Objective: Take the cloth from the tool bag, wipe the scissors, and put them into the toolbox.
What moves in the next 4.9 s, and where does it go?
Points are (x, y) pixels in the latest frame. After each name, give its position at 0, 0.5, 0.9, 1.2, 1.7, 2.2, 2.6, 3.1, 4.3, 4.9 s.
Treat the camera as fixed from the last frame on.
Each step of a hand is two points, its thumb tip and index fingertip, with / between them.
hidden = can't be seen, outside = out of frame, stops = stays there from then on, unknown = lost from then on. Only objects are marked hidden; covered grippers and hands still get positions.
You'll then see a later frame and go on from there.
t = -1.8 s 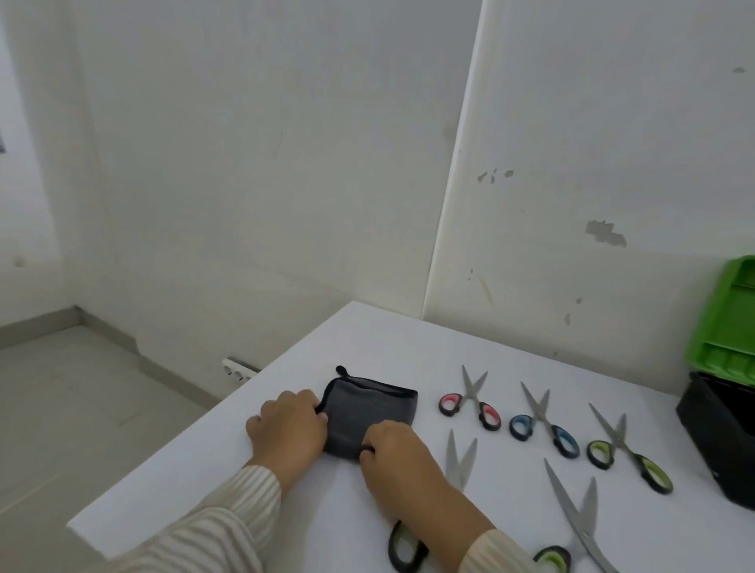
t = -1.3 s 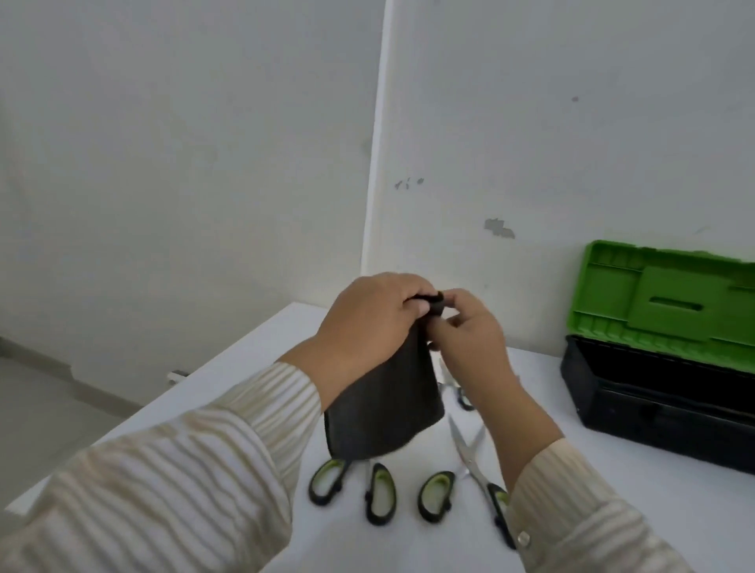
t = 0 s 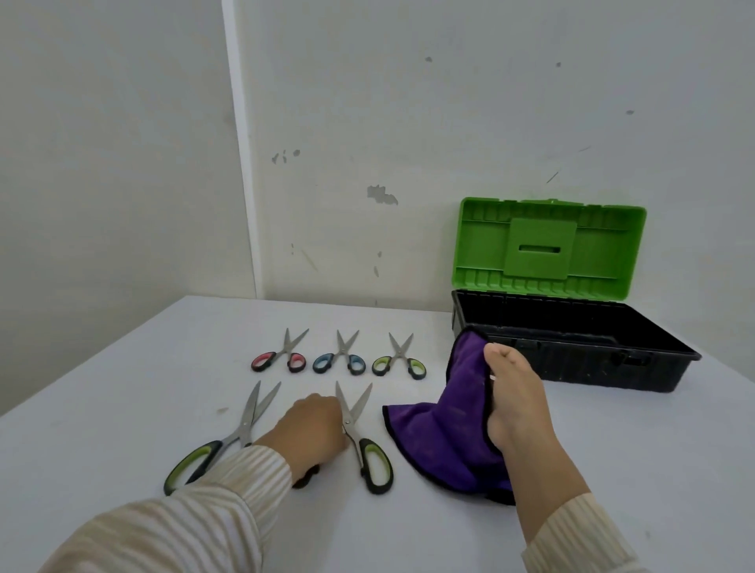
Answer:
grey and purple cloth: (454, 431) (418, 457) (412, 451) (428, 434) (406, 457) (406, 459) (430, 431) (424, 468) (412, 446) (427, 433)
large black and green scissors: (350, 435) (342, 375) (344, 379) (342, 395) (353, 404) (354, 411) (367, 418) (364, 415) (367, 376) (368, 403)
left hand: (343, 433)/(333, 432) (341, 376)/(349, 374) (343, 376)/(352, 383) (343, 386)/(336, 407) (363, 402)/(357, 418) (363, 402)/(360, 417) (366, 407)/(363, 425) (365, 404)/(355, 421) (344, 379)/(360, 376) (360, 392)/(364, 402)
right hand: (483, 347)/(476, 351) (362, 393)/(357, 389) (372, 406)/(375, 396) (408, 371)/(404, 369) (366, 378)/(360, 379) (367, 382)/(360, 381) (416, 349)/(409, 349) (371, 388)/(366, 388) (369, 381)/(372, 403) (397, 372)/(387, 350)

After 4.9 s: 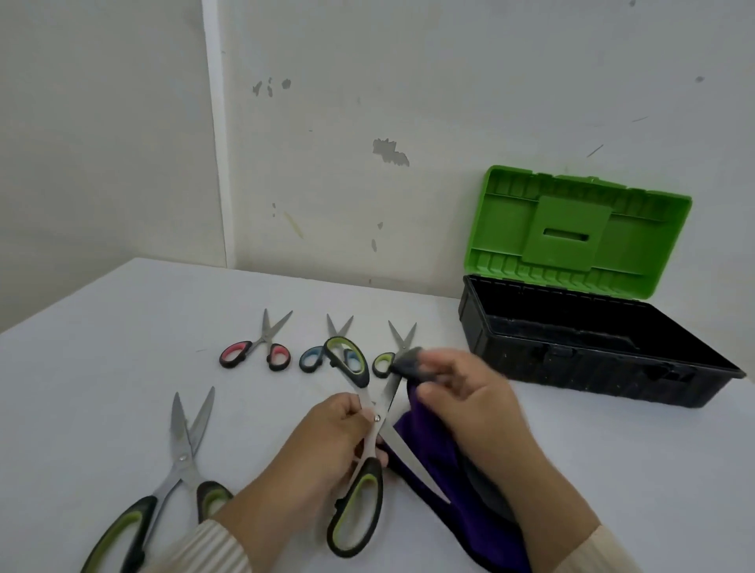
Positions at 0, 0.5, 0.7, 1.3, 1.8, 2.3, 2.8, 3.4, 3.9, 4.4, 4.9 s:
grey and purple cloth: (462, 479) (448, 485) (447, 487) (438, 494) (456, 474) (453, 478) (465, 473) (431, 492) (458, 464) (430, 486) (464, 472)
large black and green scissors: (376, 423) (383, 426) (381, 428) (378, 423) (397, 377) (357, 398) (376, 422) (371, 417) (386, 432) (370, 422) (383, 432)
left hand: (367, 410)/(374, 426) (374, 410)/(368, 433) (374, 412)/(371, 434) (372, 404)/(372, 424) (359, 408)/(390, 378) (360, 397)/(353, 409) (375, 417)/(368, 443) (379, 420)/(373, 447) (385, 425)/(373, 453) (380, 424)/(370, 452) (381, 431)/(372, 457)
right hand: (420, 390)/(410, 363) (401, 389)/(387, 386) (405, 388)/(393, 384) (390, 404)/(378, 399) (462, 335)/(429, 396) (423, 398)/(420, 426) (439, 371)/(432, 355) (384, 392)/(373, 391) (444, 351)/(434, 349) (383, 400)/(377, 404) (463, 354)/(449, 348)

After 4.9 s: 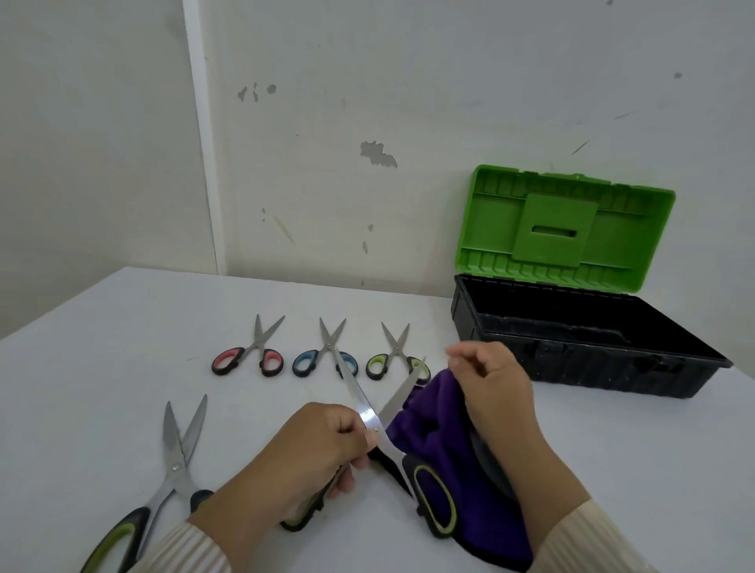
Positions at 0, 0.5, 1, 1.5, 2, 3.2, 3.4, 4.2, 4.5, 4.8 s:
grey and purple cloth: (458, 470) (449, 489) (445, 491) (437, 490) (433, 498) (449, 481) stops
large black and green scissors: (376, 434) (392, 384) (336, 381) (366, 424) (367, 424) (338, 376) (355, 382) (413, 405) (512, 362) (533, 300)
left hand: (374, 433)/(366, 459) (316, 356)/(349, 379) (329, 383)/(342, 389) (362, 417)/(370, 437) (362, 416)/(369, 438) (336, 371)/(334, 383) (293, 344)/(302, 355) (376, 392)/(396, 384) (435, 350)/(452, 341) (502, 403)/(486, 371)
right hand: (454, 353)/(439, 347) (413, 383)/(420, 412) (393, 410)/(380, 409) (383, 409)/(368, 409) (380, 405)/(370, 413) (330, 424)/(339, 439) (369, 419)/(361, 428) (427, 381)/(407, 364) (527, 370)/(510, 365) (549, 304)/(538, 309)

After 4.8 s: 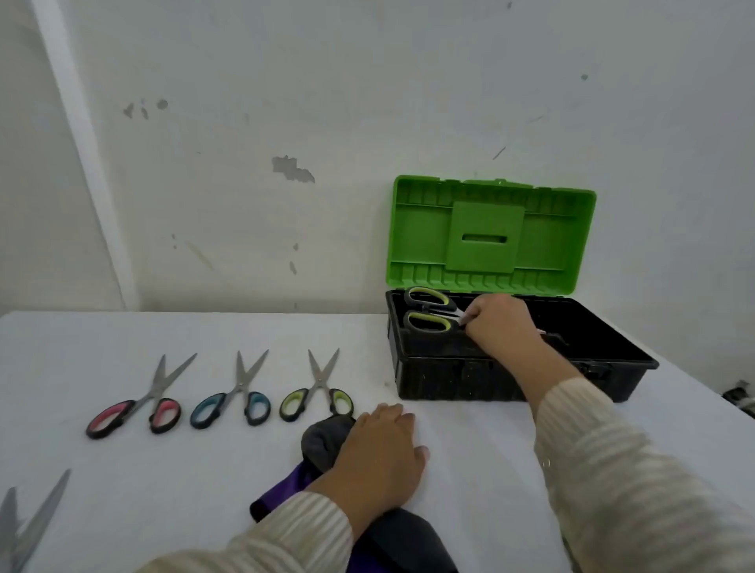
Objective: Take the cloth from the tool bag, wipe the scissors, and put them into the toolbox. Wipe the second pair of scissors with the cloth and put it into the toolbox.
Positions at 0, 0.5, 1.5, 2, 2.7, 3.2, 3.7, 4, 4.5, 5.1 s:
grey and purple cloth: (360, 514) (360, 514) (351, 524) (327, 547) (356, 501) (318, 551) (300, 523) (347, 503) (306, 533) (327, 544)
large black and green scissors: (455, 317) (428, 338) (429, 349) stops
large black and green scissors: (18, 546) (14, 565) outside (26, 568) (217, 490) (241, 509) (235, 509) (254, 518) (241, 506) (243, 455)
left hand: (424, 436)/(412, 398) (425, 431)/(416, 403) outside outside (210, 477)/(195, 519) (236, 510)/(221, 556) (240, 506)/(214, 551) (243, 509)/(232, 545) (237, 508)/(217, 551) (192, 457)/(210, 475)
right hand: (473, 320)/(464, 325) (442, 332)/(446, 336) (324, 483)/(325, 492) (289, 467)/(249, 478) (335, 445)/(311, 429) (258, 454)/(242, 448) (236, 469)/(230, 461) (338, 402)/(318, 398) (255, 464)/(243, 459) (263, 465)/(277, 492)

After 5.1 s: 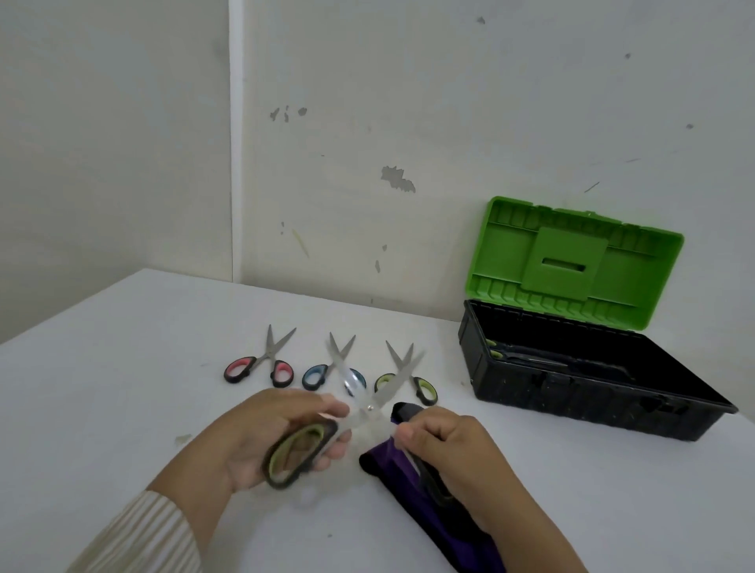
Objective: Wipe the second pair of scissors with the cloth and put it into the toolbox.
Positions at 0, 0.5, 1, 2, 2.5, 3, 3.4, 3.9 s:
grey and purple cloth: (431, 502) (431, 509) (446, 494) (411, 504) (420, 508) (438, 427) (430, 509) (443, 481)
large black and green scissors: (369, 413) (349, 400) (371, 444) (366, 445) (360, 439) (356, 444) (375, 444) (361, 390)
left hand: (341, 405)/(350, 422) (358, 401)/(364, 413) (365, 476)/(387, 459) (373, 468)/(379, 464) (359, 460)/(373, 457) (362, 476)/(367, 472) (364, 467)/(380, 466) (352, 406)/(374, 411)
right hand: (397, 422)/(403, 447) (381, 435)/(378, 444) (418, 415)/(415, 385) (381, 427)/(365, 428) (382, 425)/(365, 428) (373, 438)/(355, 437) (402, 419)/(391, 417) (463, 397)/(447, 384)

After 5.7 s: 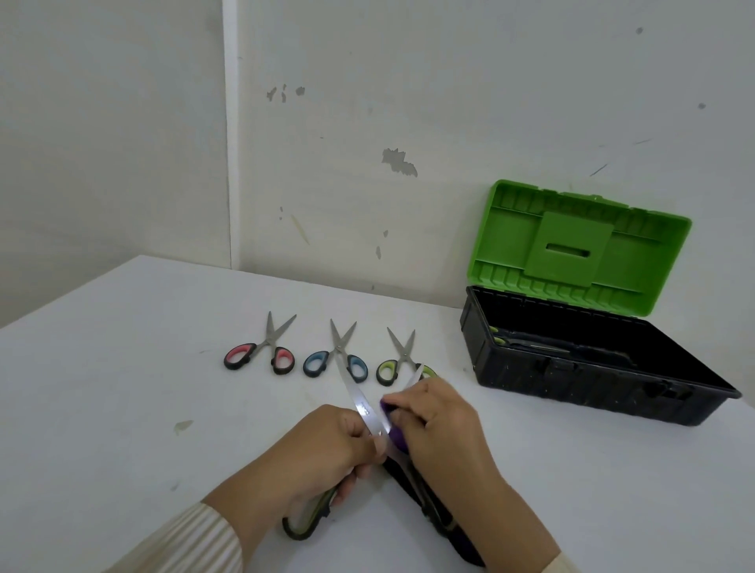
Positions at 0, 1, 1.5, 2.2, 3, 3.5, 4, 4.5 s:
grey and purple cloth: (427, 484) (438, 477) (443, 503) (433, 498) (446, 408) (455, 468) (443, 479) (432, 443)
large black and green scissors: (379, 443) (379, 450) (363, 423) (360, 385) (371, 426) (383, 429) (379, 430) (340, 371)
left hand: (382, 440)/(372, 465) (381, 445)/(371, 470) (364, 418)/(365, 441) (364, 395)/(375, 403) (376, 443)/(383, 457) (376, 431)/(380, 458) (378, 430)/(374, 459) (344, 381)/(353, 391)
right hand: (392, 398)/(374, 391) (408, 391)/(391, 380) (387, 428)/(389, 445) (380, 412)/(377, 427) (382, 410)/(365, 407) (462, 374)/(449, 371) (423, 387)/(409, 382) (348, 416)/(347, 420)

